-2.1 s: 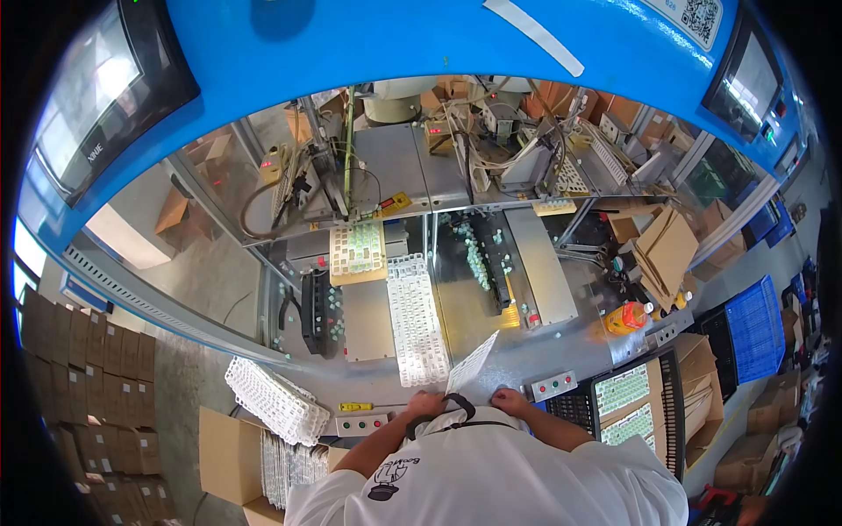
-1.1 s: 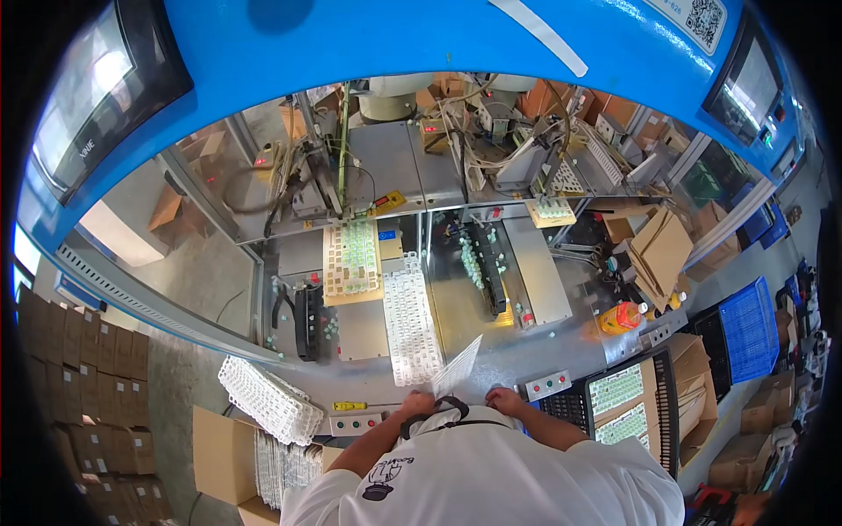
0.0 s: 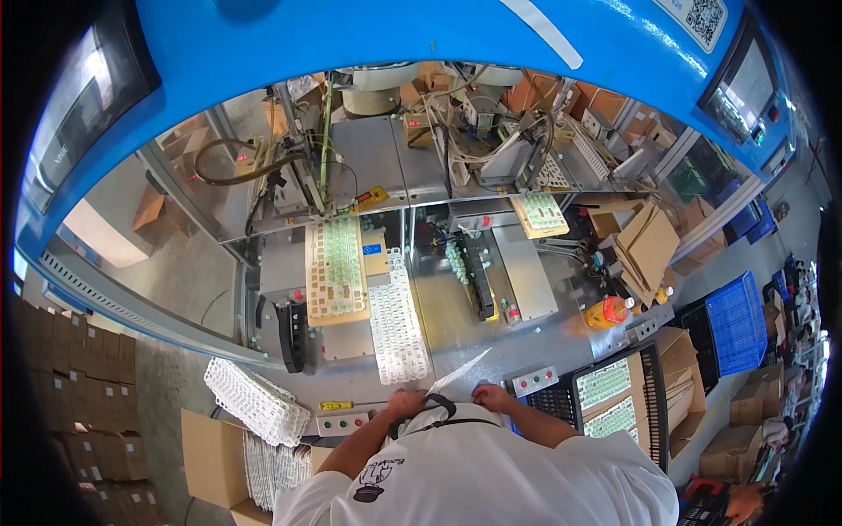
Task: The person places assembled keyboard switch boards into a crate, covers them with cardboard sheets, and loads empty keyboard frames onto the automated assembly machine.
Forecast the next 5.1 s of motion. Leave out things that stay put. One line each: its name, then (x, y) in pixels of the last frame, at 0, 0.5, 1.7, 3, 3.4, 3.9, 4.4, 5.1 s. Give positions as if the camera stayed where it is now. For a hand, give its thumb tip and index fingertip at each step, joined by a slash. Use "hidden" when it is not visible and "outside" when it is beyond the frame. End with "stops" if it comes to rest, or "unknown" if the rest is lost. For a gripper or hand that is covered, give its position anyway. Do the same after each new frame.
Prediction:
white keyboard frame: (458, 372) (450, 379) (455, 369) (405, 324) (363, 376) (427, 339) (495, 295) (491, 292)
keyboard board with green switches: (541, 212) (541, 212) (541, 212) (541, 212) (529, 304) (607, 289) (683, 364) (698, 362)
left hand: (429, 402)/(422, 398) (424, 406)/(423, 398) (427, 404)/(423, 399) (441, 378)/(439, 361) (339, 419)/(334, 419) (384, 378)/(356, 348) (473, 321)/(461, 298) (463, 333)/(445, 300)
right hand: (480, 400)/(472, 396) (482, 404)/(471, 399) (484, 403)/(475, 398) (520, 270)/(529, 253) (476, 256)/(495, 226) (566, 212)/(541, 208) (623, 371)/(596, 347) (623, 369)/(599, 350)

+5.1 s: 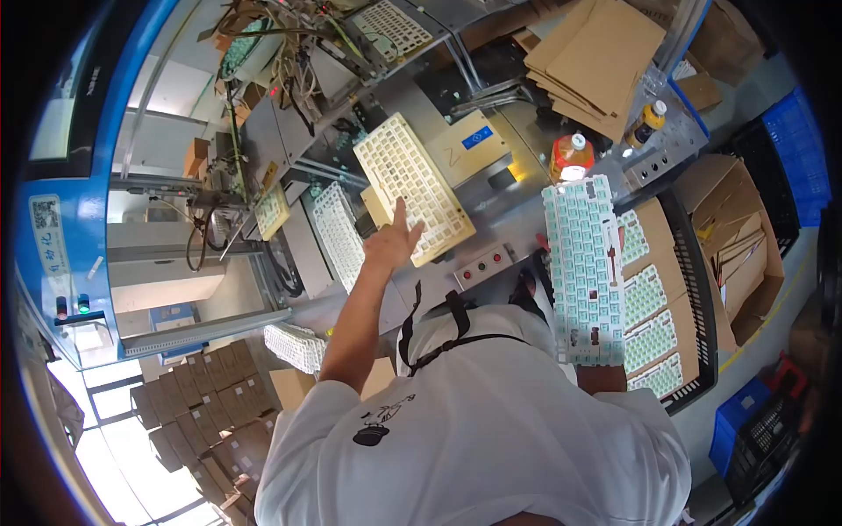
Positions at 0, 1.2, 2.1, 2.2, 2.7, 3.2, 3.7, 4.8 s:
white keyboard frame: (412, 187) (402, 117) stops
keyboard board with green switches: (584, 271) (595, 416) (609, 421) (612, 412) (628, 415) (614, 397) (623, 400) (617, 416)
brown cardboard sheet: hidden (613, 53) (615, 92) (676, 190) (663, 339) (657, 351) (647, 340) (649, 389)
brown cardboard sheet: hidden (605, 54) (551, 46) (611, 118) (646, 313) (641, 325) (631, 310) (624, 272)
brown cardboard sheet: hidden (605, 54) (551, 46) (611, 118) (646, 313) (641, 325) (631, 310) (624, 272)
left hand: (420, 230)/(398, 205) (582, 71)/(580, 48) (517, 113)/(527, 89) (570, 193)/(579, 161) (594, 327)/(615, 298) (589, 331)/(615, 297) (590, 317)/(602, 297) (592, 275)/(593, 275)
right hand: (621, 231)/(574, 210) (639, 422)/(645, 397) (602, 436)/(611, 408) (623, 426)/(629, 398) (653, 431)/(667, 398) (641, 400)/(645, 377) (645, 398)/(650, 373) (634, 430)/(643, 404)

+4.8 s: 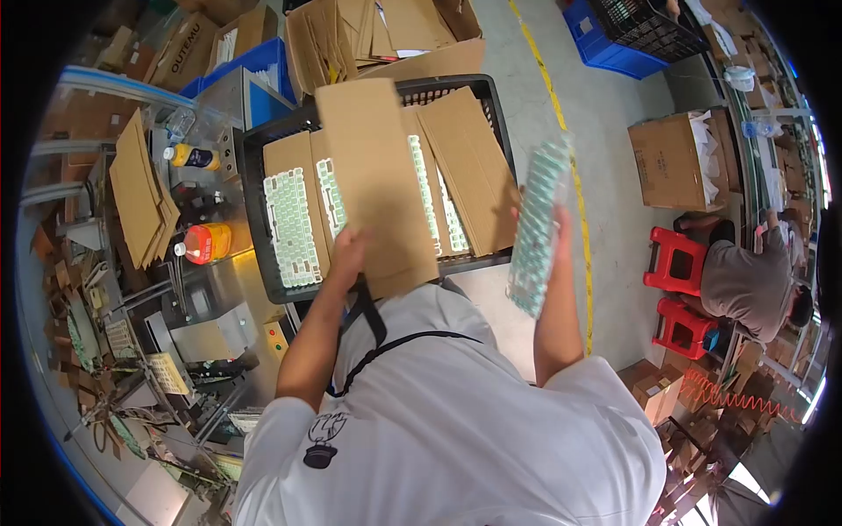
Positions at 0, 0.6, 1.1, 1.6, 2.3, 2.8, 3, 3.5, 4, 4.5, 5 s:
keyboard board with green switches: (538, 226) (482, 192) (502, 192) (523, 180) (512, 195) (518, 198) (526, 209) stops
brown cardboard sheet: (376, 187) (329, 260) (342, 262) (351, 268) (343, 268) (347, 261) (375, 240) (463, 207) (466, 207) (473, 200) (463, 195)
brown cardboard sheet: (376, 187) (327, 263) (339, 266) (348, 272) (340, 272) (344, 266) (370, 247) (363, 241) (395, 221) (394, 209) (394, 209)
brown cardboard sheet: (135, 184) (135, 184) (135, 184) (135, 184) (135, 184) (135, 184) (135, 184) (135, 184) (135, 184) (135, 184) (162, 166)
left hand: (368, 228)/(372, 224) (337, 292)/(339, 284) (346, 289)/(352, 283) (356, 293)/(360, 287) (351, 299)/(353, 293) (357, 294)/(357, 284) (374, 277)/(363, 257) (371, 271)/(359, 252) (427, 275)/(431, 242) (406, 241)/(408, 218) (201, 193)/(189, 197)
right hand: (563, 205)/(540, 182) (462, 185)/(481, 150) (486, 185)/(501, 152) (524, 163)/(534, 134) (512, 184)/(523, 159) (493, 207)/(517, 178) (467, 207)/(475, 193) (503, 191)/(500, 199) (466, 254)/(462, 215) (498, 245)/(493, 215) (520, 251)/(526, 234)

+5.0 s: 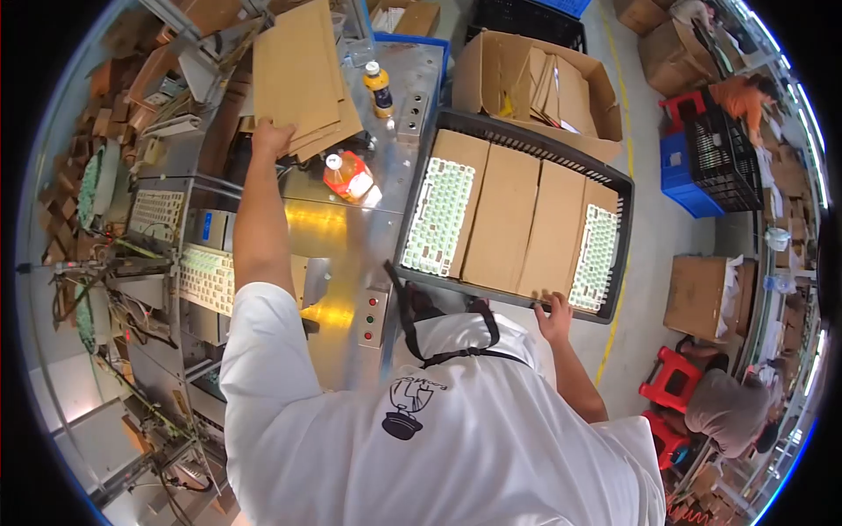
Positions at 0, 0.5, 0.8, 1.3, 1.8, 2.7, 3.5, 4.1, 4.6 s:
keyboard board with green switches: (210, 416) (210, 416) (210, 416) (210, 416) (210, 416) (210, 416) (295, 379) (291, 371) (422, 294)
brown cardboard sheet: (296, 72) (460, 162) (476, 199) (413, 204) stops
white keyboard frame: (283, 398) (283, 398) (283, 398) (283, 398) (290, 356) (307, 346) (297, 478) (283, 485) (273, 452)
left hand: (290, 124)/(276, 121) (395, 230)/(396, 227) (402, 337)/(395, 325) (402, 434)/(401, 430) (340, 353)/(337, 359) (373, 351)/(377, 340) (362, 421)/(351, 417) (344, 453)/(328, 452) (312, 439)/(299, 436)
right hand: (538, 311)/(550, 299) (511, 259)/(511, 244) (483, 216)/(492, 211) (473, 230)/(484, 202) (482, 206)/(480, 184) (309, 263)/(305, 278) (244, 371)/(238, 349) (223, 274)/(242, 280) (389, 191)/(378, 200)

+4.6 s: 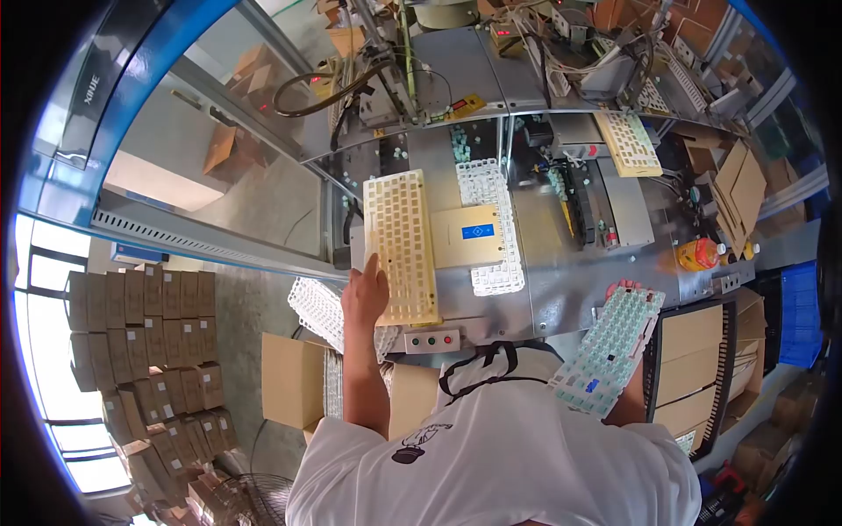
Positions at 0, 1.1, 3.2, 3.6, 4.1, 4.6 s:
keyboard board with green switches: (608, 350) (585, 321) (700, 400) stops
white keyboard frame: (399, 246) (404, 141) stops
white keyboard frame: (491, 226) (491, 226) (568, 245) (531, 298) (541, 316) (528, 209)
left hand: (381, 273)/(374, 255) (452, 324)/(453, 309) (508, 283)/(520, 272) (538, 294)/(548, 279) (506, 304)/(505, 300) (532, 301)/(533, 274)
right hand: (642, 280)/(636, 273) (613, 276)/(572, 269) (576, 276)/(572, 269) (546, 299)/(554, 296) (569, 314)/(572, 309) (549, 283)/(541, 277)

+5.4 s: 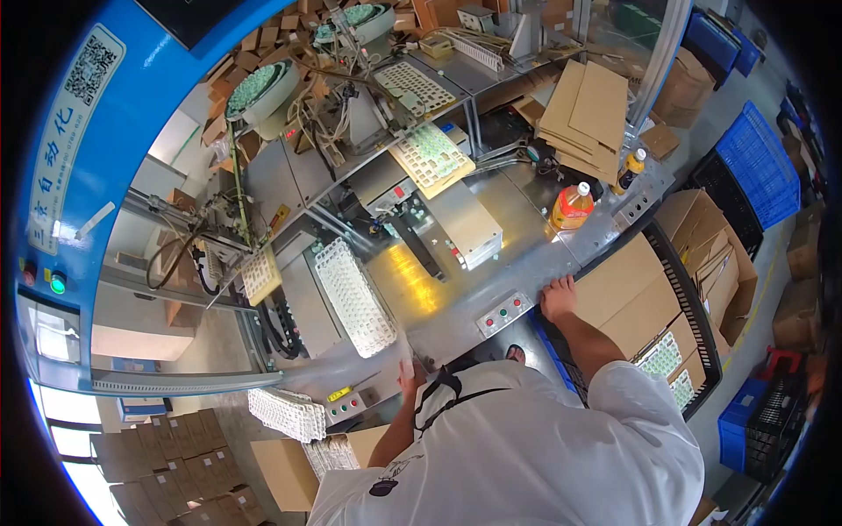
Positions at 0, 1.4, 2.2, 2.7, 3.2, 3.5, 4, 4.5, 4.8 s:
left hand: (422, 367)/(414, 358) (430, 365)/(428, 366) (426, 363)/(429, 366) (429, 363)/(423, 362) stops

